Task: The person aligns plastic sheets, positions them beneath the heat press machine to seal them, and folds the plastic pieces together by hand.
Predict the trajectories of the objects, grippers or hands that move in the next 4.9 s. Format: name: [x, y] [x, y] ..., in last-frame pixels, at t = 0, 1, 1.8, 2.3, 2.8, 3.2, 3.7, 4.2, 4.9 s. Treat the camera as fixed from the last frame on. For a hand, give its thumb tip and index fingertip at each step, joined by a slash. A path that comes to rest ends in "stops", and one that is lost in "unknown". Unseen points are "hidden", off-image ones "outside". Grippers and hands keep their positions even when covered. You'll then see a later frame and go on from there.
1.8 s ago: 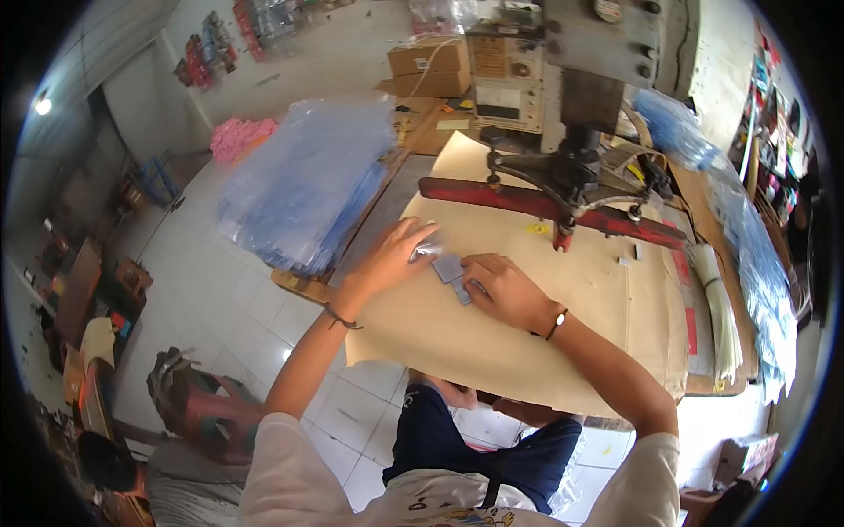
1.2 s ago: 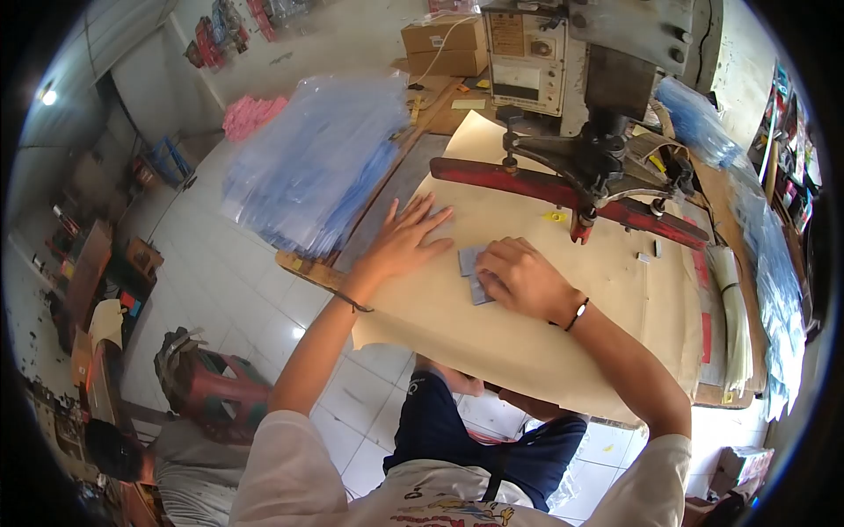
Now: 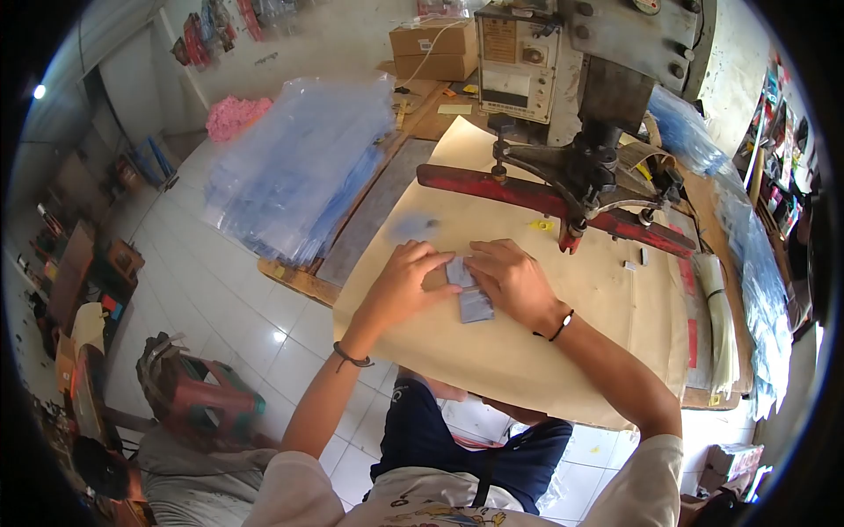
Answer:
left hand: [456, 293]/[452, 258] [456, 293]/[452, 258] [450, 282]/[436, 253] [448, 280]/[446, 249] [448, 279]/[447, 253] [449, 283]/[445, 258] [466, 325]/[456, 293] [462, 317]/[456, 287] [465, 327]/[455, 297]
right hand: [476, 272]/[471, 261] [478, 268]/[472, 258] [488, 270]/[484, 252] [465, 332]/[461, 293] [463, 327]/[459, 291] [470, 308]/[469, 297] [470, 302]/[470, 293] [471, 302]/[467, 296] [471, 310]/[467, 302]

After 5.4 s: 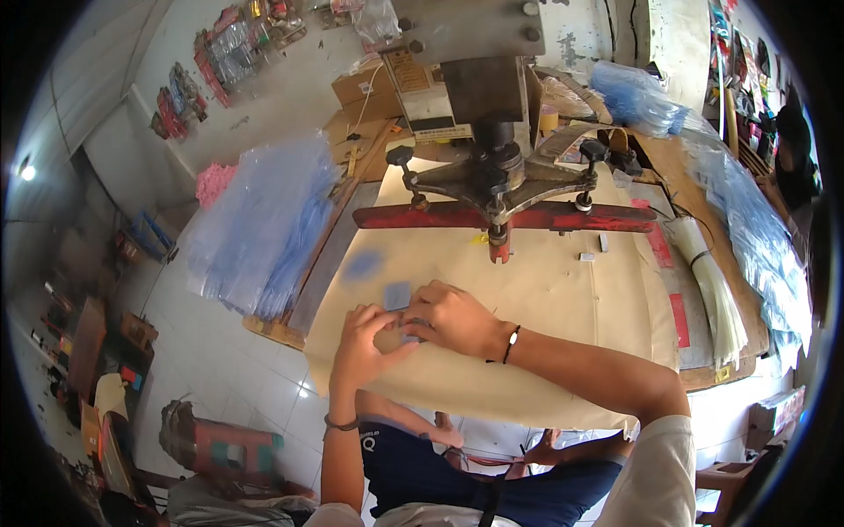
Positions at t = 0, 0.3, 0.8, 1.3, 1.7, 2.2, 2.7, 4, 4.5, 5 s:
left hand: [415, 345]/[402, 319] [413, 345]/[399, 320] [415, 345]/[396, 327] [412, 349]/[392, 335] [412, 348]/[392, 334] [412, 348]/[392, 335] [411, 347]/[398, 324] stops
right hand: [412, 330]/[408, 321] [412, 331]/[409, 324] [413, 333]/[409, 330] [414, 336]/[408, 329] [414, 336]/[413, 333] [408, 337]/[407, 326] [409, 335]/[409, 324] [426, 299]/[423, 262] [424, 296]/[431, 255] [425, 304]/[424, 267]

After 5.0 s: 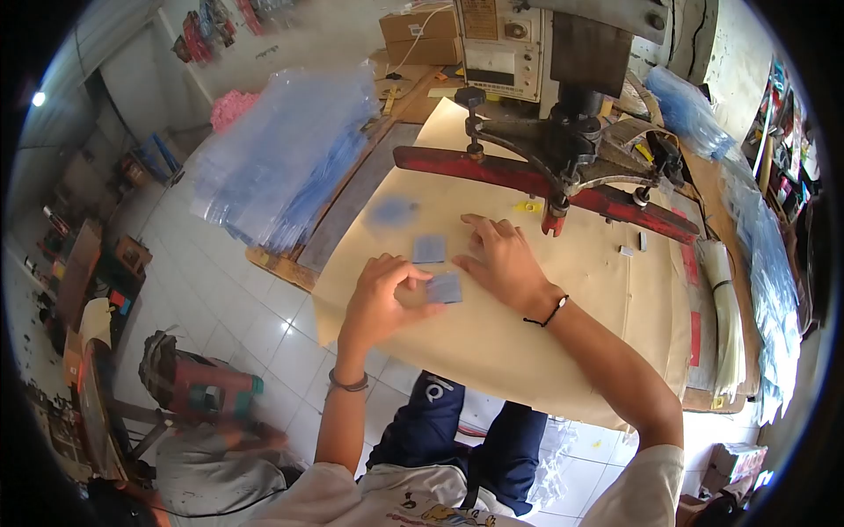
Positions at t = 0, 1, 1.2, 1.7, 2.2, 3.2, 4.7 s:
right hand: [460, 262]/[466, 222] [464, 255]/[471, 221] [464, 259]/[474, 226] [462, 267]/[464, 259] [463, 268]/[460, 252] [459, 275]/[457, 268] [459, 272]/[461, 256]

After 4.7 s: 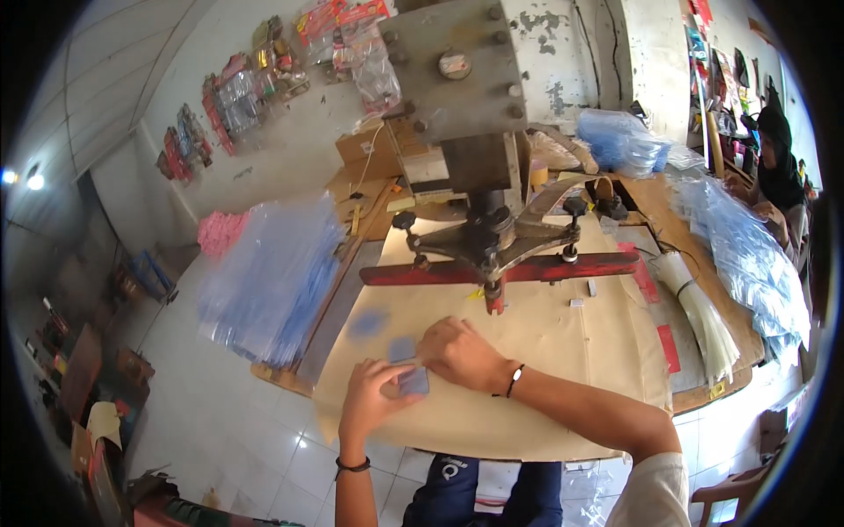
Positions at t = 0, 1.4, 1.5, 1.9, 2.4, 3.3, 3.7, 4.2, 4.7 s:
small stack of blue plastic squares: [401, 348] [386, 359] [383, 360] [387, 362] [385, 379] stops
single clear plastic square: hidden [382, 332] [388, 337] [385, 332] [383, 333] [381, 358] stops
left hand: [419, 397]/[411, 367] [413, 391]/[393, 371] [411, 390]/[390, 371] [411, 389]/[391, 375] [401, 390]/[386, 380] [373, 350]/[377, 350] [364, 349]/[368, 349] stops
right hand: [427, 361]/[426, 348] [386, 333]/[389, 329] [384, 333]/[389, 332] [381, 329]/[391, 330] [383, 324]/[385, 326] [379, 357]/[383, 351] [380, 343]/[378, 346] [380, 342]/[380, 346] [382, 352]/[377, 348]

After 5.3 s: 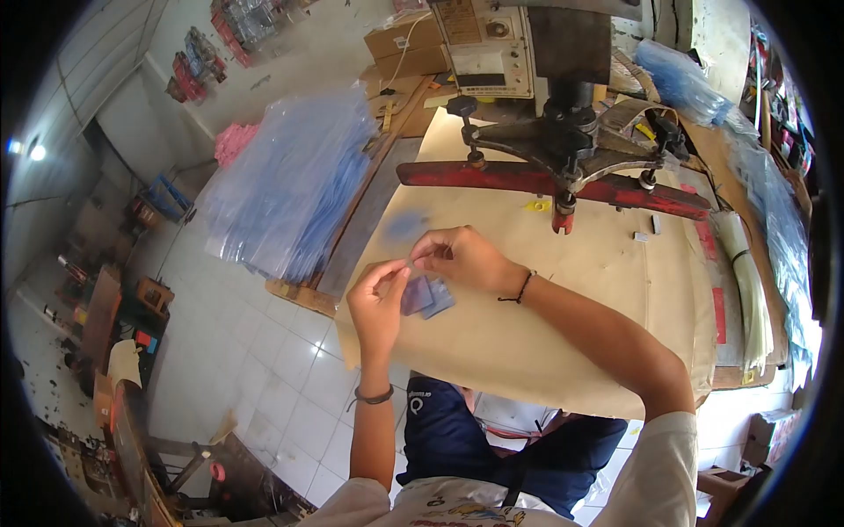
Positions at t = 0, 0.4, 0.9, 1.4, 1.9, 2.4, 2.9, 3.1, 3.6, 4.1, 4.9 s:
single clear plastic square: [413, 267] [413, 266] [414, 266] [412, 269] [408, 277] [412, 273] [407, 272] [410, 269] [404, 271] [409, 269] [387, 277]
left hand: [406, 270]/[403, 262] [404, 267]/[404, 259] [402, 265]/[406, 267] [402, 268]/[403, 264] [394, 268]/[397, 273] [402, 274]/[393, 277] [394, 271]/[390, 267] [400, 267]/[400, 262] [393, 267]/[399, 267] [399, 269]/[399, 265] [369, 264]/[382, 272]
right hand: [421, 263]/[417, 259] [419, 264]/[416, 260] [420, 261]/[416, 259] [420, 267]/[415, 260] [420, 277]/[414, 269] [422, 270]/[416, 262] [420, 271]/[418, 264] [420, 271]/[420, 264] [419, 270]/[418, 264] [420, 272]/[416, 263] [437, 253]/[442, 247]

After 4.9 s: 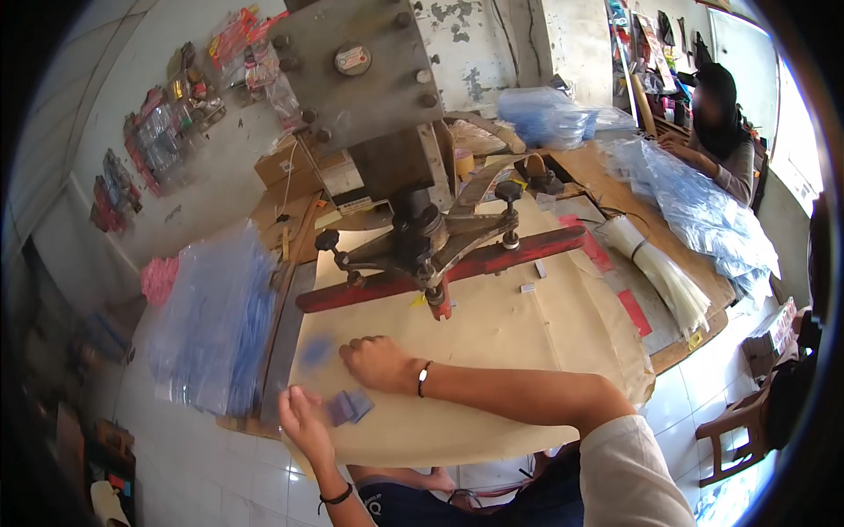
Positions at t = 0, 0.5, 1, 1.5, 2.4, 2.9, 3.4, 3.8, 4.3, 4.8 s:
single clear plastic square: [311, 395] [281, 393] [276, 389] [272, 388] [264, 387] [265, 387] [279, 385] hidden hidden hidden
left hand: [292, 388]/[306, 392] [283, 399]/[289, 397] [269, 388]/[272, 389] [270, 393]/[273, 396] [263, 392]/[271, 400] [263, 393]/[269, 401] [272, 388]/[275, 384] [276, 389]/[276, 387] [280, 390]/[277, 387] [288, 333]/[291, 328]

